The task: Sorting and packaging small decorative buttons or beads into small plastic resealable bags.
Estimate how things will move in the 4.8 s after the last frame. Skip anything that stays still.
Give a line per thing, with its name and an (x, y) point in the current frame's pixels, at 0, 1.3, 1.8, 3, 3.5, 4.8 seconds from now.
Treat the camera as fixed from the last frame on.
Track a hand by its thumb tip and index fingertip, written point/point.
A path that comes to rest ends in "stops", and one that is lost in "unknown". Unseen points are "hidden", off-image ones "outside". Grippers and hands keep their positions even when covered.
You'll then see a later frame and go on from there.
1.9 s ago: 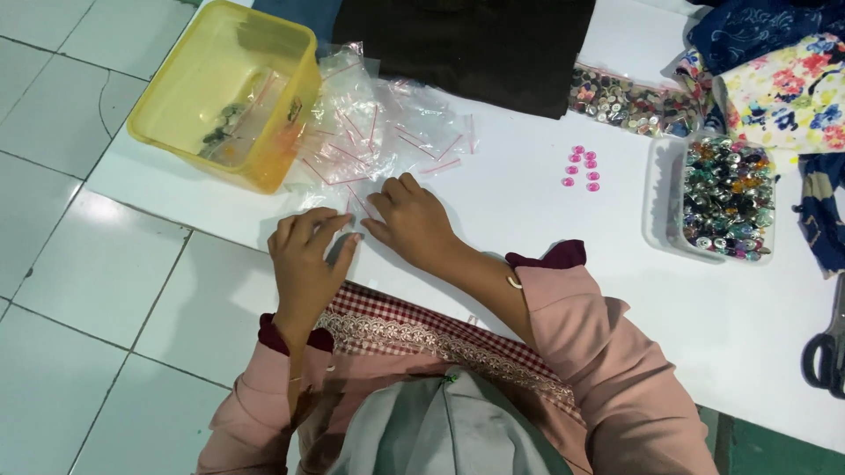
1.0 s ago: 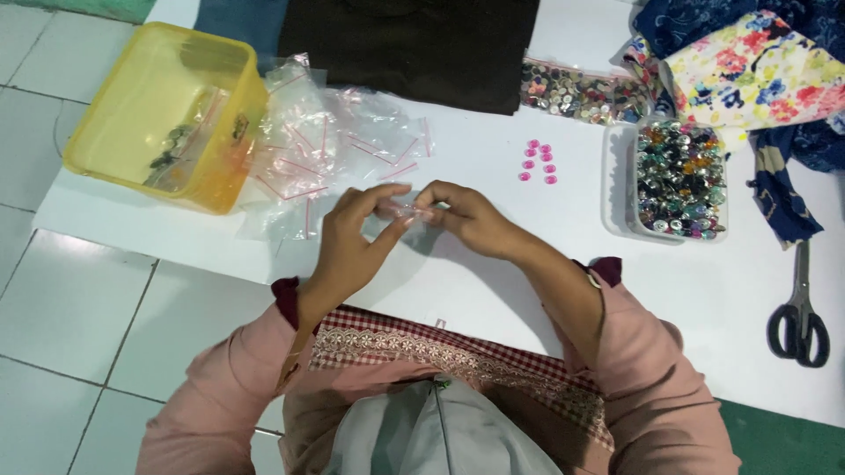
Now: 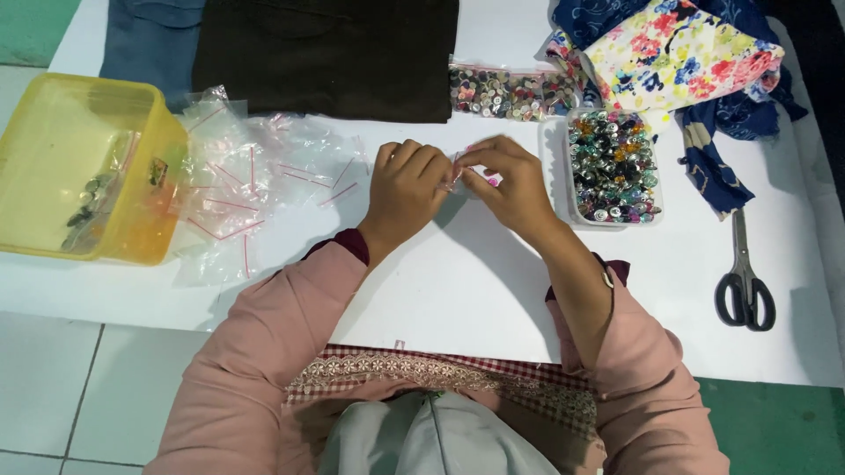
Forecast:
small clear zip bag: (453, 175) (439, 169) stops
left hand: (447, 165)/(443, 178) (457, 179)/(448, 141) (453, 182)/(447, 142) (461, 177)/(444, 138) (458, 176)/(443, 138) (464, 182)/(451, 142)
right hand: (461, 171)/(455, 165) (492, 181)/(490, 175) (471, 189)/(469, 177) (493, 171)/(489, 164) (476, 176)/(473, 166) (493, 157)/(487, 144)

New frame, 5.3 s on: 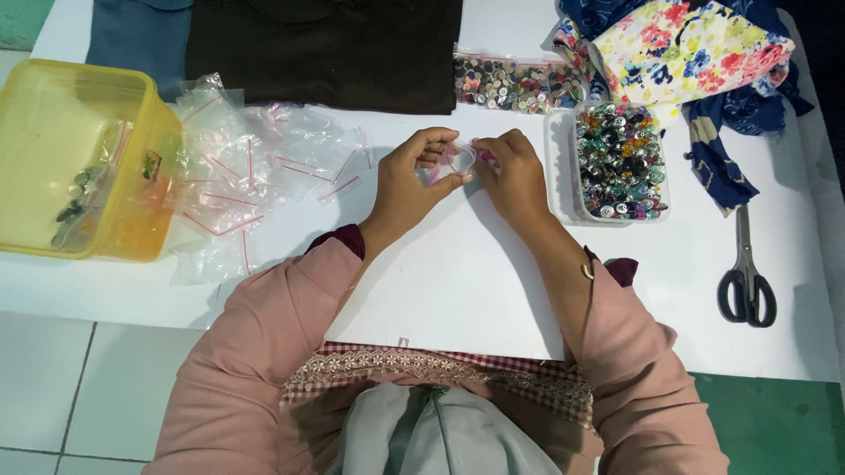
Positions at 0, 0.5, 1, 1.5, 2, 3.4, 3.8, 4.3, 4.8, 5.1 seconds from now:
small clear zip bag: (446, 164) (446, 164) (445, 166) (445, 164) (444, 165) (431, 171) (254, 189) (0, 162) (123, 191) hidden
clear zip bag of metallic buttons: hidden hidden hidden hidden hidden hidden hidden hidden (52, 178) (75, 179)
left hand: (467, 177)/(456, 138) (468, 179)/(456, 137) (469, 181)/(459, 139) (469, 180)/(457, 139) (468, 181)/(456, 139) (437, 173)/(435, 139) (254, 196)/(237, 182) outside (66, 182)/(36, 144) (55, 198)/(61, 204)
right hand: (484, 160)/(480, 147) (479, 148)/(483, 144) (468, 158)/(468, 150) (493, 154)/(485, 125) (484, 149)/(479, 139) (439, 165)/(448, 155) (258, 199)/(250, 118) (46, 151)/(25, 134) (140, 175)/(137, 171) (114, 180)/(122, 181)

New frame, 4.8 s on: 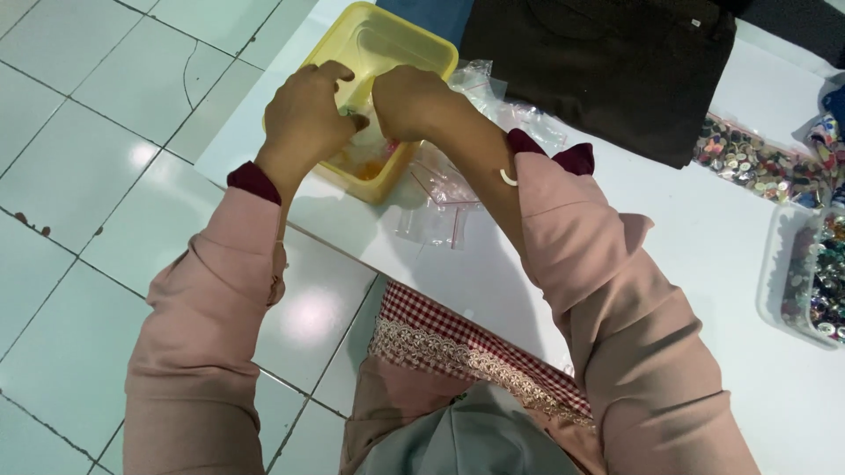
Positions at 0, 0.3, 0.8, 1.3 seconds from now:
clear zip bag of metallic buttons: (351, 116) (366, 123) (542, 99) outside
left hand: (363, 124)/(352, 84) (348, 133)/(350, 140) (571, 68)/(602, 49) outside
right hand: (401, 134)/(401, 130) (389, 133)/(394, 136) (522, 143)/(532, 139) outside

